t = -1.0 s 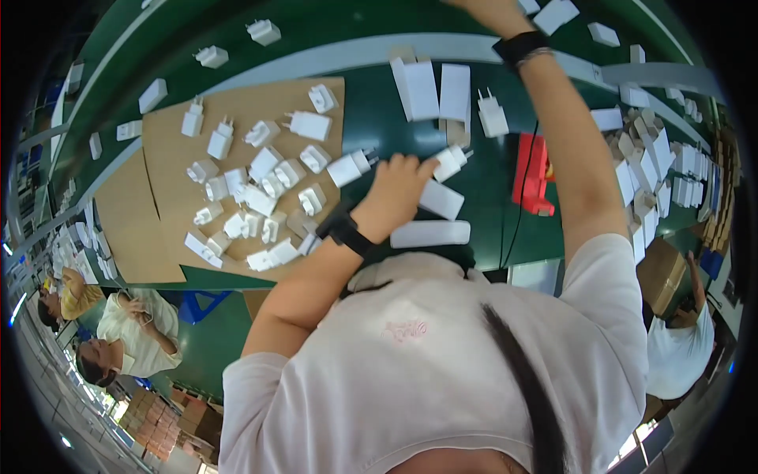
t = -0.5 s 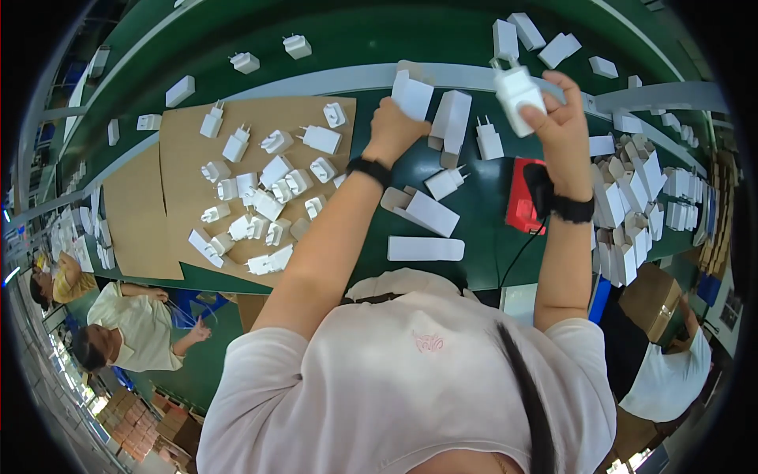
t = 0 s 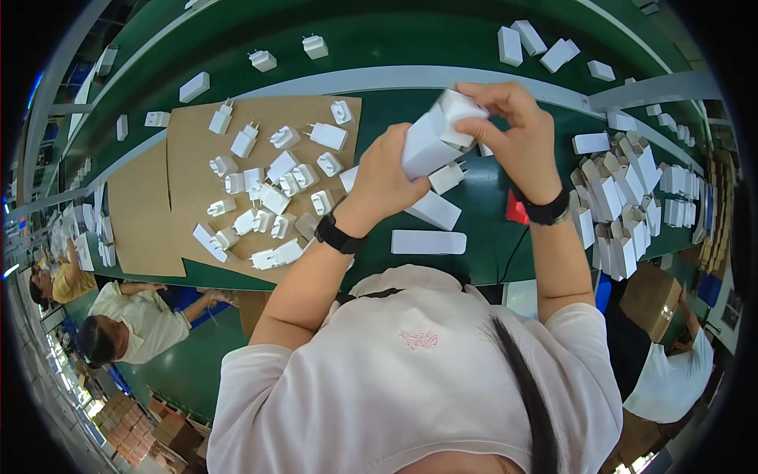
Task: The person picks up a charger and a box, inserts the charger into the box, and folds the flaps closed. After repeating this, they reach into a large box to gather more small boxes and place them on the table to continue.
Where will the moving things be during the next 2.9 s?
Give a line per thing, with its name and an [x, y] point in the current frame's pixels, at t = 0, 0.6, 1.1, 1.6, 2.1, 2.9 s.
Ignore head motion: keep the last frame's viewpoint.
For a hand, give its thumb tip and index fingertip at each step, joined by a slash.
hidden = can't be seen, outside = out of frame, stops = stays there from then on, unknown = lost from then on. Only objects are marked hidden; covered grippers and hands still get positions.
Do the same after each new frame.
white plug charger: [461, 116] [428, 119] hidden hidden hidden hidden
small white cardboard box: [432, 142] [420, 142] [421, 164] [414, 170] [414, 170] [457, 32]
left hand: [420, 176]/[414, 131] [429, 176]/[400, 107] [432, 193]/[407, 126] [410, 204]/[394, 141] [411, 203]/[395, 141] [421, 252]/[433, 223]
right hand: [465, 129]/[468, 99] [454, 149]/[471, 110] [431, 154]/[439, 123] [445, 158]/[419, 141] [439, 167]/[420, 144] [406, 49]/[411, 20]

